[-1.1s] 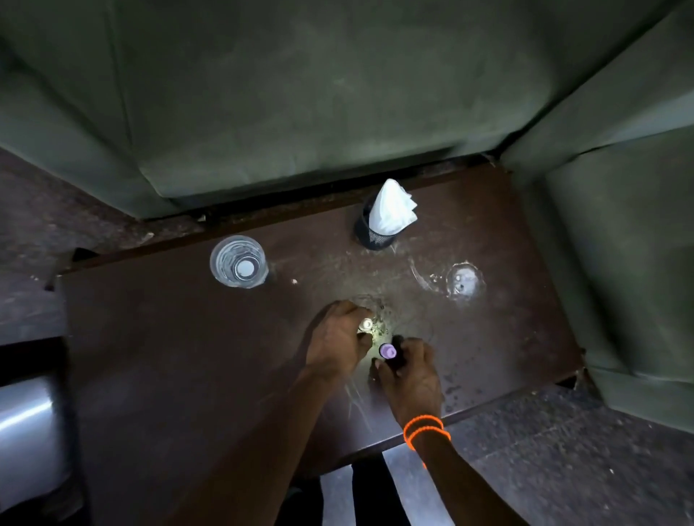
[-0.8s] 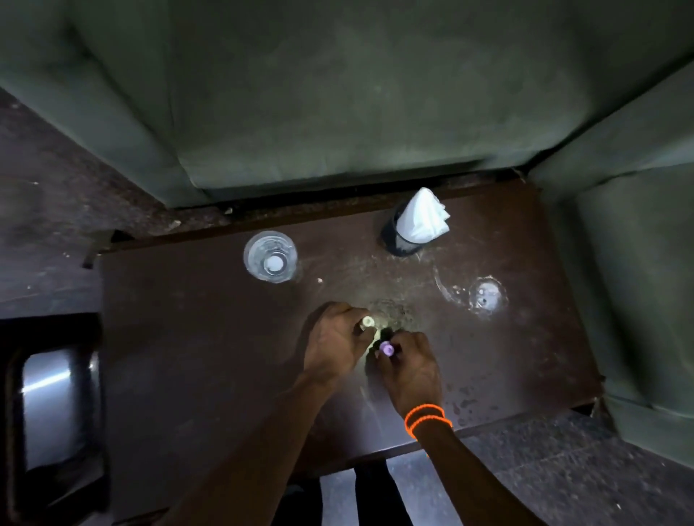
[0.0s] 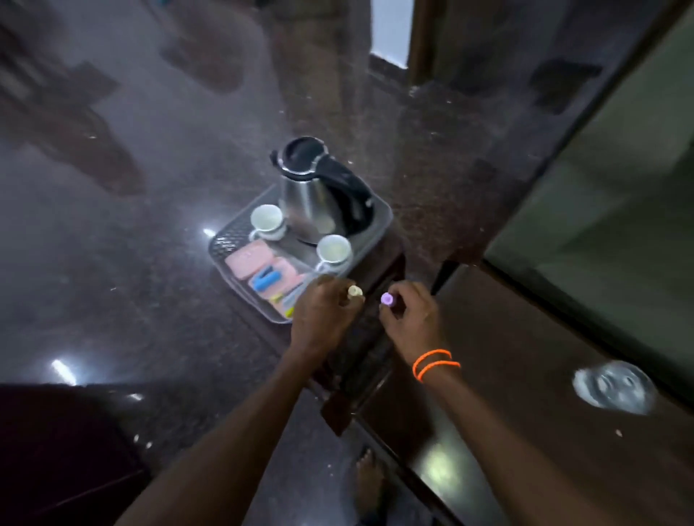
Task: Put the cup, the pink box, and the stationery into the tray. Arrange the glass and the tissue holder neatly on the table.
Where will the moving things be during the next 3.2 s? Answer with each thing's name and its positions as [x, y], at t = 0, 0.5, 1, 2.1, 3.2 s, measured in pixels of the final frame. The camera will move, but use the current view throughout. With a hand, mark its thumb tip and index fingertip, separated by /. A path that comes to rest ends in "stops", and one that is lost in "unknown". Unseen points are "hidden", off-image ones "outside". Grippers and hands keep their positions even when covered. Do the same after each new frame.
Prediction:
small yellow-capped stationery tube: [355, 292] [237, 259] hidden hidden hidden
small purple-capped stationery tube: [387, 299] [253, 250] [256, 247] hidden hidden
clear drinking glass: [615, 388] hidden hidden [616, 387] [638, 395]
left hand: [359, 298]/[352, 300] [241, 260]/[237, 261] [249, 254]/[229, 229] [628, 434]/[619, 378] [640, 433]/[637, 386]
right hand: [388, 308]/[391, 306] [256, 255]/[254, 249] [260, 247]/[265, 240] outside outside

